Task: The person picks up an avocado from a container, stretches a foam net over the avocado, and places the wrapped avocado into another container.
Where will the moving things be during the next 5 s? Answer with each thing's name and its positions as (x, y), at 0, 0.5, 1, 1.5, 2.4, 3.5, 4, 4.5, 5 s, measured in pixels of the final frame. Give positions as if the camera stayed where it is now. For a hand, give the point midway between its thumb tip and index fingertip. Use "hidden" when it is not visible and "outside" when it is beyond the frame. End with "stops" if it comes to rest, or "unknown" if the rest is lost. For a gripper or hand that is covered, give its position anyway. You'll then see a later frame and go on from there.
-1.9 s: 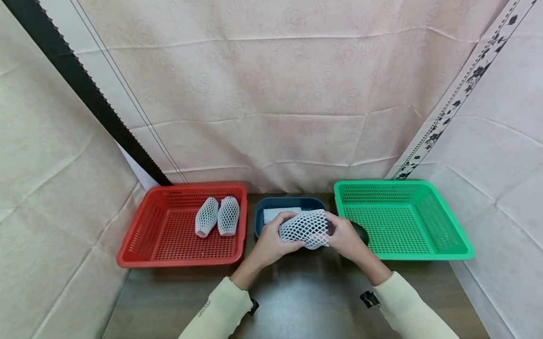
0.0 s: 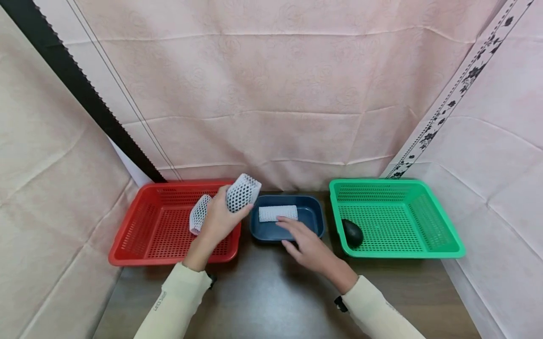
avocado wrapped in white foam net: (242, 193) (218, 186) (204, 187) (192, 187) (179, 204) (182, 211) stops
left hand: (240, 195) (217, 188) (202, 190) (189, 192) (175, 204) (180, 211) (177, 205) (182, 193) (199, 189)
right hand: (276, 232) (243, 256) (235, 265) stops

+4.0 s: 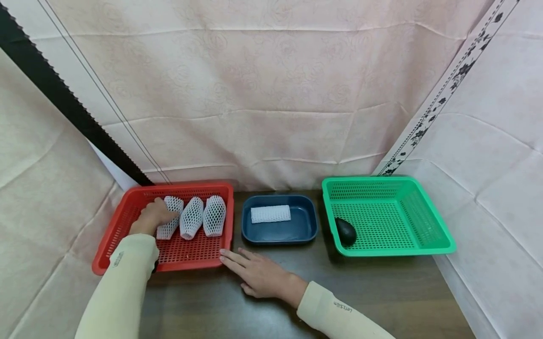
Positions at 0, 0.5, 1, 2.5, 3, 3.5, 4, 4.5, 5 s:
left hand: (165, 209) (170, 196) (188, 192) (266, 242) stops
right hand: (229, 272) (228, 272) (244, 262) (326, 222) (335, 214) (337, 209) (338, 214) (341, 222) (342, 228)

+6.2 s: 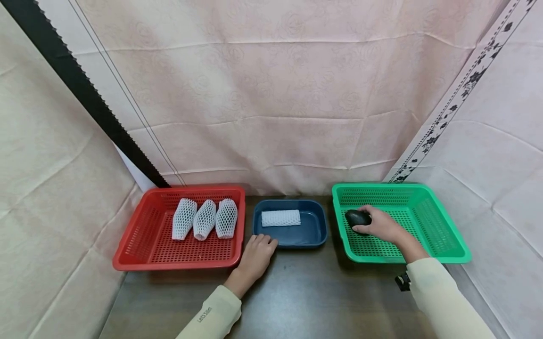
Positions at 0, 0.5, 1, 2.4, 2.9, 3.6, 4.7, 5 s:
dark avocado: (358, 220) (353, 224) (339, 234) (310, 275) (308, 277) (307, 277) (306, 282) (306, 283)
right hand: (353, 219) (347, 223) (334, 235) (307, 275) (305, 277) (303, 275) (300, 282) (299, 282)

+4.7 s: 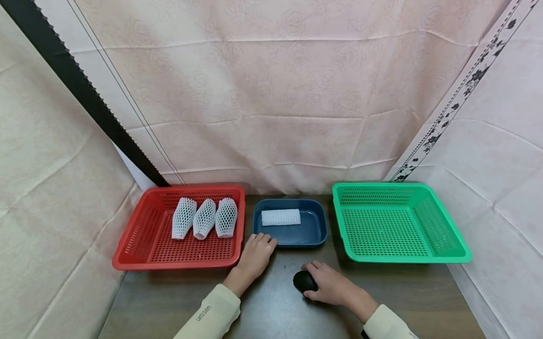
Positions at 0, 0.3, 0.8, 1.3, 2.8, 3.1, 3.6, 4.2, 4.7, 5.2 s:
white foam net sleeve: (281, 217) (281, 217) (281, 217) (281, 217) (281, 217) (285, 215) (286, 216) (287, 212) (292, 206) (296, 212)
left hand: (273, 245) (273, 244) (273, 244) (274, 245) (281, 221) (279, 219) (279, 216) (278, 211) (281, 206) (285, 210)
right hand: (300, 281) (300, 282) (301, 275) (302, 259) (298, 233) (299, 230) (299, 228) (307, 218) (312, 212) (311, 210)

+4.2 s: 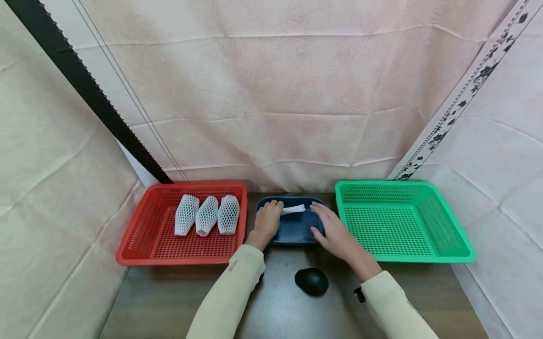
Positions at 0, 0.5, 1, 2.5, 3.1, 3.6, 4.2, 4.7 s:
white foam net sleeve: (288, 210) (294, 204) (298, 210) (307, 222) (301, 230) (297, 231) (305, 234) (303, 231)
left hand: (280, 209) (283, 204) (287, 208) (303, 216) (295, 212) (288, 209) (300, 224) (299, 223)
right hand: (309, 216) (314, 210) (313, 208) (309, 220) (308, 228) (307, 236) (305, 229) (306, 226)

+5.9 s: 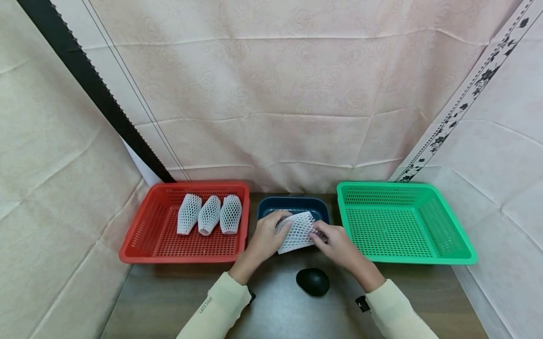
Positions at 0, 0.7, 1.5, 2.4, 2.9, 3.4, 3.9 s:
dark avocado: (313, 282) (313, 282) (313, 282) (313, 282) (313, 283) (313, 283) (317, 264)
white foam net sleeve: (296, 232) (299, 228) (292, 225) (285, 225) stops
left hand: (291, 219) (298, 227) (287, 227) (280, 225) stops
right hand: (307, 234) (303, 228) (312, 234) (306, 268) (309, 280) (310, 280) (316, 263)

